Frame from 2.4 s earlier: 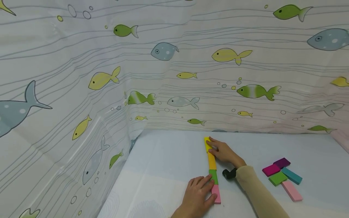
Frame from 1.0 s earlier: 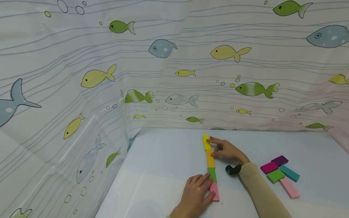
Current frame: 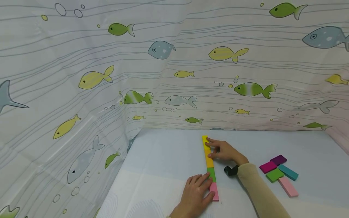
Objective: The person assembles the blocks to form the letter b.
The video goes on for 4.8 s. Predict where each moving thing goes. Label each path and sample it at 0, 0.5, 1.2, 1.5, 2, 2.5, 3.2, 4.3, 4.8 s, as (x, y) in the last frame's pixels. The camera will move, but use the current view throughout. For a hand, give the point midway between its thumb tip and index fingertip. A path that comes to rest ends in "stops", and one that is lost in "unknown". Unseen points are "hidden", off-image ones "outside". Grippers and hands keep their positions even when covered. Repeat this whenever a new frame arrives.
magenta block: (268, 167) (268, 167) (268, 167) (268, 167) (268, 167) (268, 167) (268, 167) (262, 165) (254, 162)

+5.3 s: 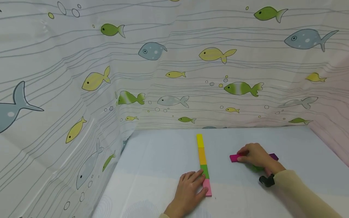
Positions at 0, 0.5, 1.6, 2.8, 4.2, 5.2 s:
magenta block: (237, 157) (231, 157) (225, 157) (218, 157) (213, 156) (211, 155)
right hand: (235, 158) (229, 158) (223, 158) (217, 158) (211, 156) (210, 155)

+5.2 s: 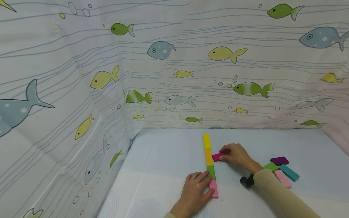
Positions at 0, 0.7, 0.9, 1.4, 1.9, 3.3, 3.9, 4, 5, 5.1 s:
green block: (270, 167) (270, 167) (270, 167) (270, 167) (270, 167) (270, 169) (269, 171) (267, 173) (262, 171) (261, 170)
right hand: (217, 157) (217, 157) (217, 157) (218, 157) (217, 155) (266, 168) (269, 175) (267, 177) (263, 176) (263, 175)

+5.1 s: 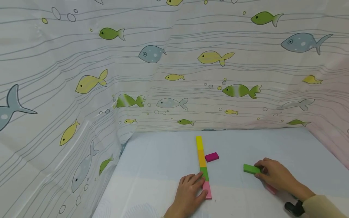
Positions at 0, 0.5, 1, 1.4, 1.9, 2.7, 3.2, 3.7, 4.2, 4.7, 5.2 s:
green block: (251, 169) (247, 165) (244, 163) (241, 161) (235, 160) (229, 159) (226, 159) (225, 159) (225, 159) (224, 158) (223, 157)
right hand: (253, 174) (248, 169) (244, 167) (242, 166) (236, 165) (229, 165) (226, 165) (225, 165) (225, 164) (219, 156) (212, 157)

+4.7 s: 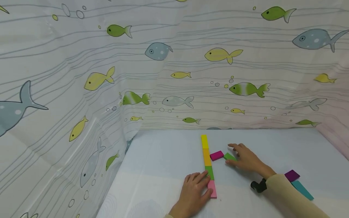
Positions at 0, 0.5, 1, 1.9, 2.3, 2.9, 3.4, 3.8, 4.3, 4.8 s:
dark purple block: (292, 176) (292, 176) (292, 176) (292, 176) (292, 176) (292, 176) (292, 176) (292, 176) (284, 181) (275, 179)
right hand: (224, 155) (218, 156) (218, 156) (218, 157) (218, 157) (226, 155) (263, 161) (276, 173) (275, 182) (269, 181)

